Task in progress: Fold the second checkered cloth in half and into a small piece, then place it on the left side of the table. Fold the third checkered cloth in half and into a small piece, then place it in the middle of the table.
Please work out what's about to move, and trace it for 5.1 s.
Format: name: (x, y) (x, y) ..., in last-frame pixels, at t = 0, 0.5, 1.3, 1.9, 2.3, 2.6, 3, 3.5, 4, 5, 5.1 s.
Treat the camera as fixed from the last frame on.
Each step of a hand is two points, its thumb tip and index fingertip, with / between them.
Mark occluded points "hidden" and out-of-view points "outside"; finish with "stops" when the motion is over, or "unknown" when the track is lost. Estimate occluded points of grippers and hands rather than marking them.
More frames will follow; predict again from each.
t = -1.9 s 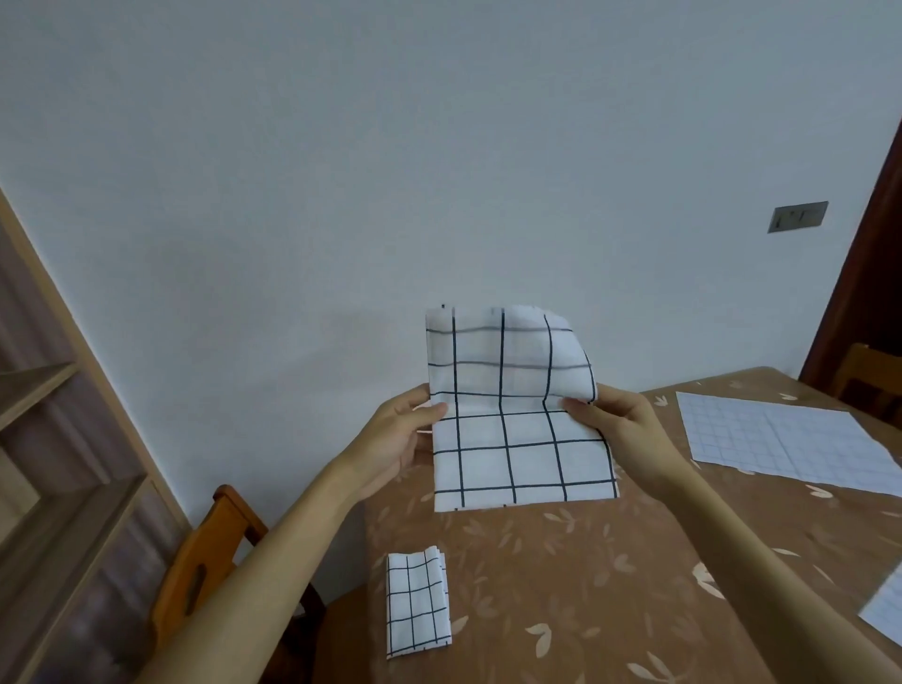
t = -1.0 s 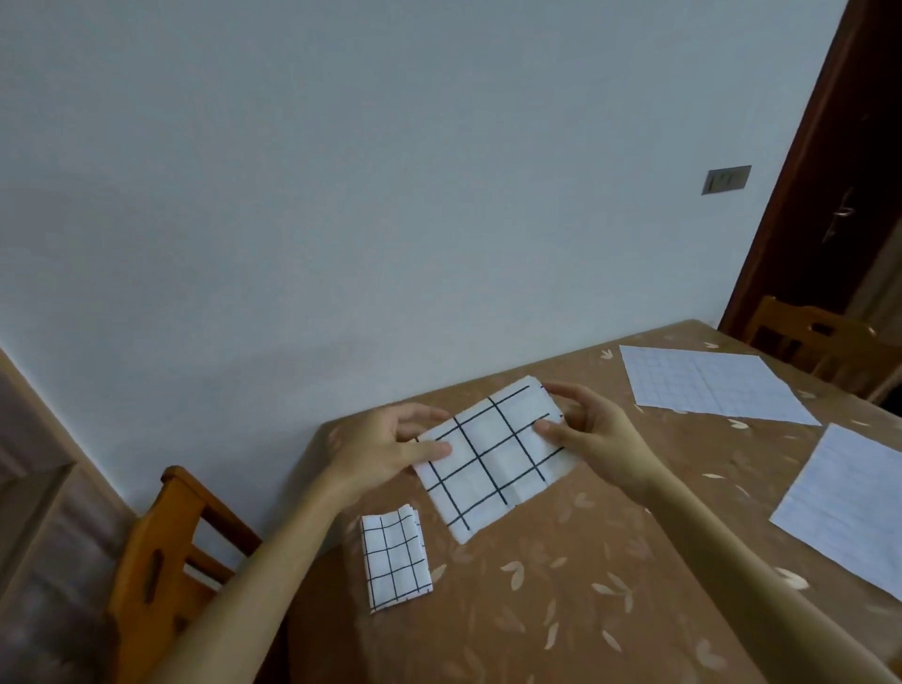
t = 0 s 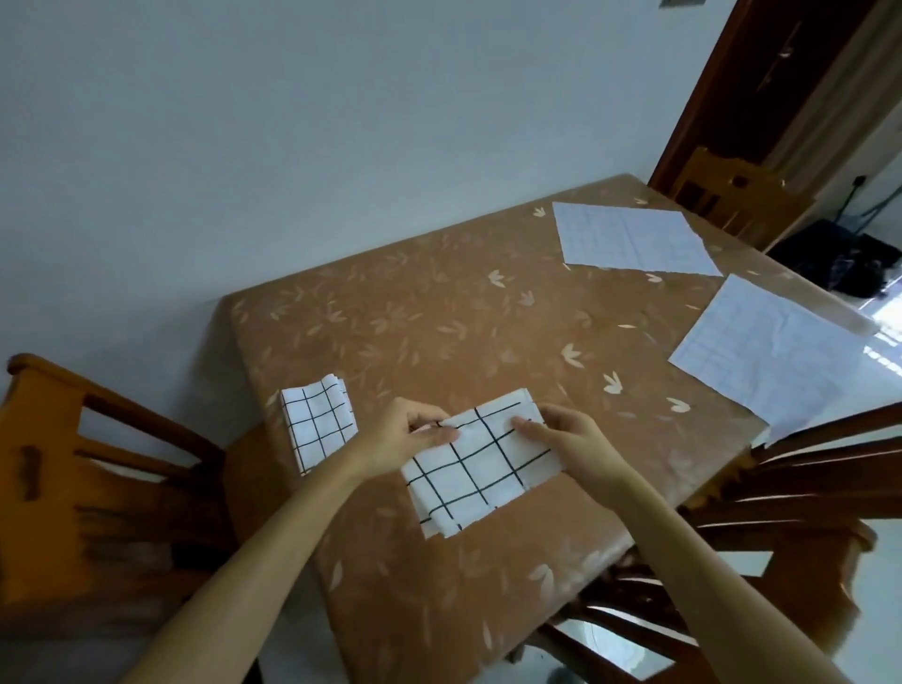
white checkered cloth: (479, 461) (519, 480) (515, 480) (526, 465) (537, 476) stops
white checkered cloth: (771, 355) (771, 355) (771, 355) (771, 355) (771, 355) (771, 355) (771, 355) (819, 332) (786, 337) (744, 342) (733, 346)
left hand: (460, 432)/(462, 436) (502, 478)/(492, 467) (528, 455)/(517, 447) (685, 491)/(659, 465) (799, 454)/(772, 435) (862, 442)/(831, 426) (816, 407)/(800, 396) (760, 420)/(757, 385) (763, 424)/(756, 387) (752, 419)/(731, 377) (736, 426)/(725, 388)
right hand: (514, 420)/(510, 418) (603, 451)/(595, 434) (610, 449)/(596, 437) (780, 472)/(763, 434) (890, 446)/(868, 414) outside (895, 404)/(875, 386) (829, 426)/(822, 423) (813, 380)/(809, 406) (811, 345)/(803, 347) (815, 341)/(794, 346)

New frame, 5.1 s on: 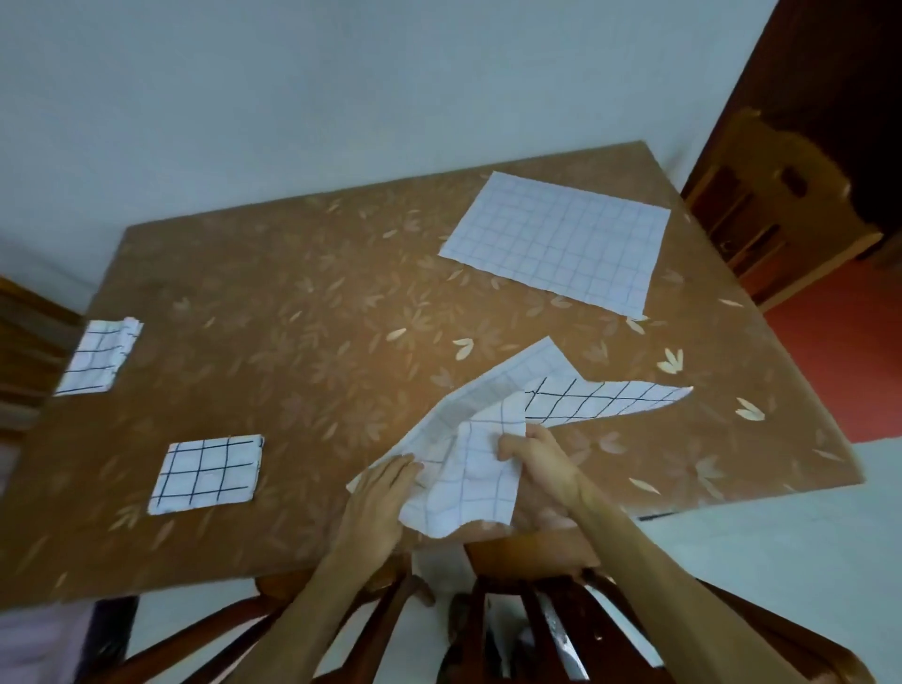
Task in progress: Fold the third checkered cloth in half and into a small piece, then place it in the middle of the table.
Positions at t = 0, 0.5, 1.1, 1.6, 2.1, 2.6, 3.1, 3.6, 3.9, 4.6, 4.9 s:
white checkered cloth: (486, 420) (516, 427) (522, 432) (522, 428) stops
left hand: (399, 518)/(418, 468) (410, 495)/(427, 493) (441, 433)/(441, 430) (454, 370)/(450, 362) (465, 361)/(458, 353) (512, 399)/(508, 369) (513, 411)/(504, 375) (509, 411)/(502, 373) (510, 413)/(503, 373) (495, 418)/(486, 376) (483, 422)/(479, 385)
right hand: (498, 459)/(481, 453) (602, 488)/(633, 457) (620, 481)/(622, 504) (610, 404)/(616, 425) (608, 391)/(618, 400) (563, 397)/(570, 380) (543, 403)/(557, 378) (541, 403)/(557, 377) (549, 404)/(575, 376) (562, 410)/(587, 378) (571, 405)/(599, 381)

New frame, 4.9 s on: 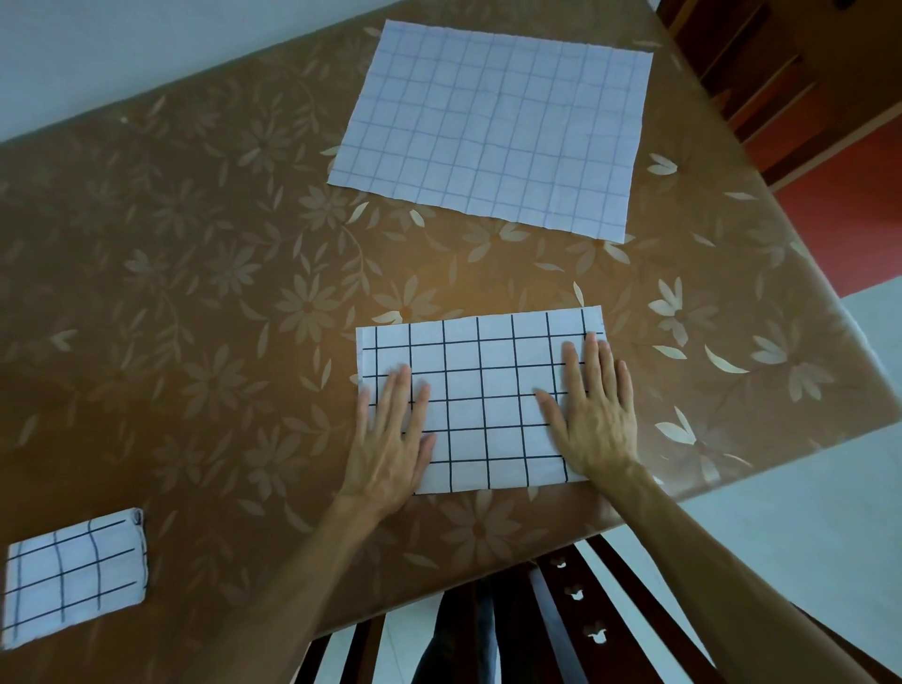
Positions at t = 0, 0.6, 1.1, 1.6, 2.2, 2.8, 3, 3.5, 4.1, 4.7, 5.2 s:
white checkered cloth: (485, 402) (483, 405) (484, 427) (528, 524) (301, 602) (354, 669) outside (348, 683) outside outside outside
left hand: (433, 433)/(418, 383) (544, 498)/(558, 480) (554, 491)/(554, 487) (462, 496)/(451, 474) (129, 655)/(231, 420) (55, 537)/(51, 408) (117, 676)/(88, 538) (95, 574)/(109, 566) outside/(335, 673) outside/(192, 618) outside
right hand: (545, 389)/(577, 346) (644, 463)/(645, 453) (614, 492)/(613, 463) (565, 520)/(595, 454) (486, 633)/(565, 404) (505, 641)/(566, 454) outside/(544, 561) (527, 608)/(544, 603) unknown

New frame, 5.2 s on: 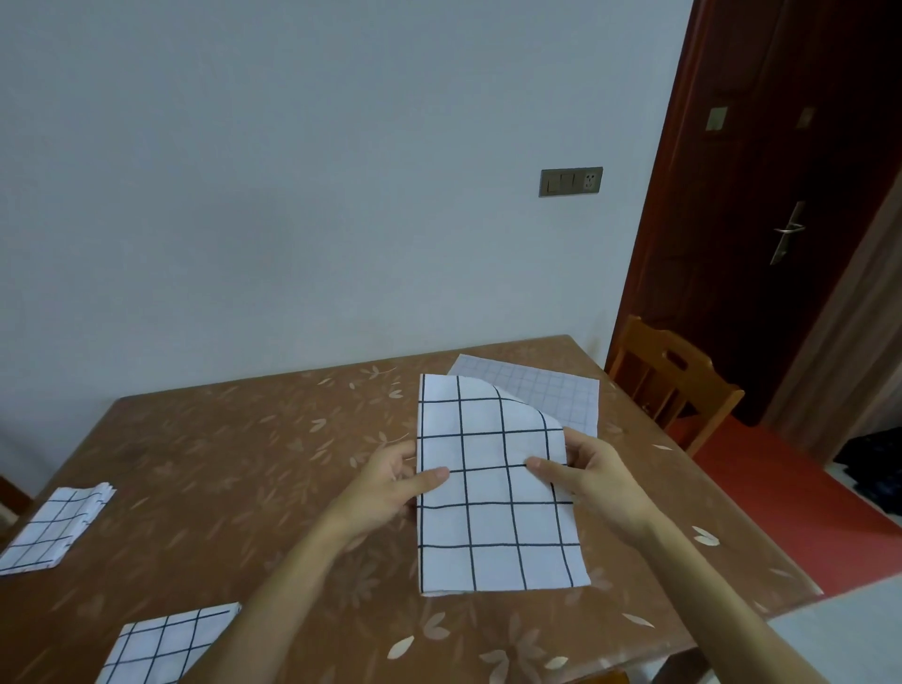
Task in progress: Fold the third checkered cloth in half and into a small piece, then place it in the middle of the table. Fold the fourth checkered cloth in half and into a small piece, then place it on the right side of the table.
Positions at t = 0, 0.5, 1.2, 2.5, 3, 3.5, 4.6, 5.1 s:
white checkered cloth: (493, 487) (506, 500) (500, 515) (503, 572) (508, 557) stops
left hand: (443, 476)/(454, 455) (427, 457)/(444, 454) (453, 489)/(441, 449) (509, 565)/(497, 532) (508, 557)/(490, 528) (559, 589)/(536, 550) outside (864, 434)/(851, 433)
right hand: (532, 462)/(524, 442) (555, 459)/(537, 455) (538, 506)/(543, 473) (534, 583)/(522, 553) (546, 549)/(534, 519) (664, 572)/(644, 519) outside outside

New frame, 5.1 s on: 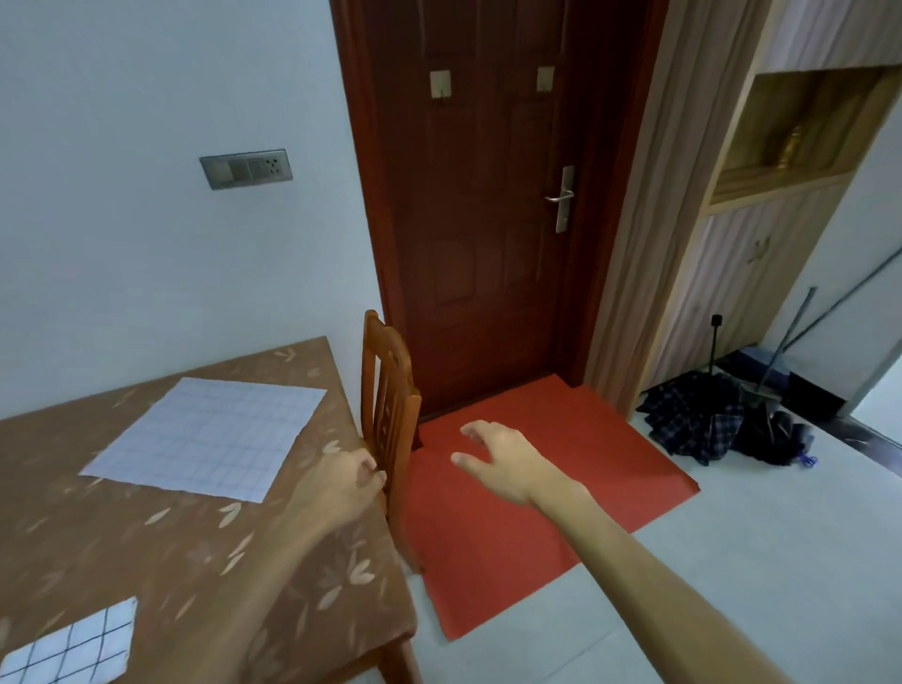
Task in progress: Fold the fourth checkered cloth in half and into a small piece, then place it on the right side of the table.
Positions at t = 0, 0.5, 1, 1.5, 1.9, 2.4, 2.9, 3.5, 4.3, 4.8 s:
white checkered cloth: (211, 436) (211, 436) (211, 436) (228, 429) (227, 437) (240, 427) (257, 435) (264, 480) stops
left hand: (377, 472)/(378, 469) (294, 426)/(291, 433) (251, 466)/(255, 473) (272, 471)/(245, 489) (269, 482)/(257, 494) (302, 446)/(256, 453) (266, 472)/(273, 481) (185, 504)/(175, 516) (184, 512)/(184, 529) (241, 464)/(207, 467)
right hand: (455, 455)/(465, 429) (353, 384)/(359, 372) (310, 390)/(309, 394) (313, 387)/(308, 381) (307, 395)/(313, 394) (302, 388)/(309, 391) (302, 370)/(305, 377) (231, 404)/(240, 413) (253, 448)/(239, 440) (252, 448)/(237, 440)

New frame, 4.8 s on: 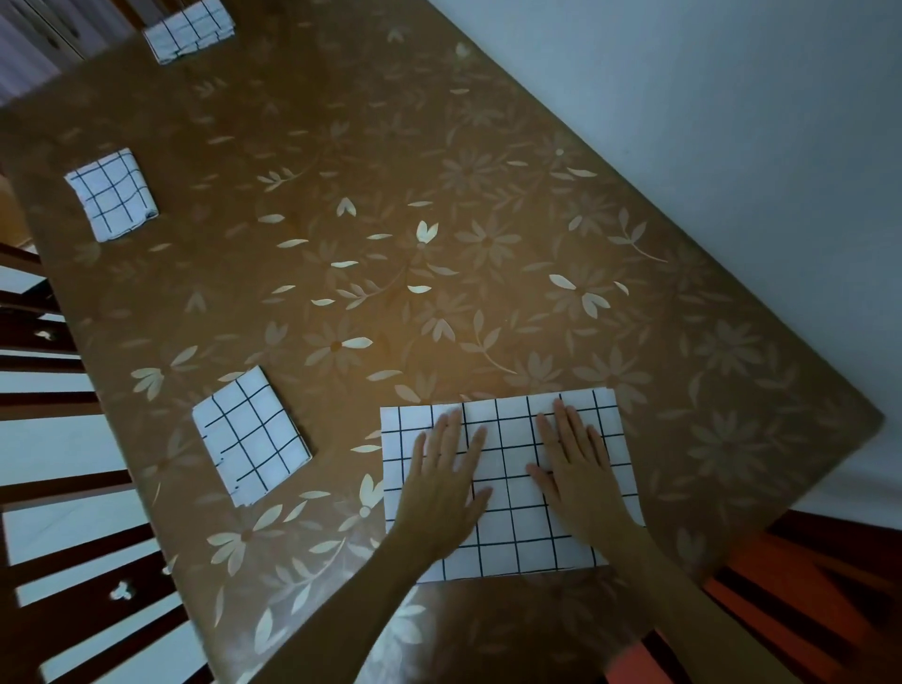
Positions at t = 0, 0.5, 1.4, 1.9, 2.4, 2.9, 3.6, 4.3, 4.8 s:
white checkered cloth: (507, 484) (506, 486) (508, 500) (524, 549) (481, 632) outside outside outside outside
left hand: (493, 481)/(477, 424) (494, 500)/(470, 443) (530, 552)/(531, 530) (536, 572)/(540, 516) (445, 674)/(465, 627) outside/(198, 573) outside/(299, 680) outside outside
right hand: (533, 462)/(547, 416) (531, 460)/(546, 417) (632, 549)/(648, 558) (628, 554)/(613, 558) (677, 672)/(676, 580) outside outside outside outside

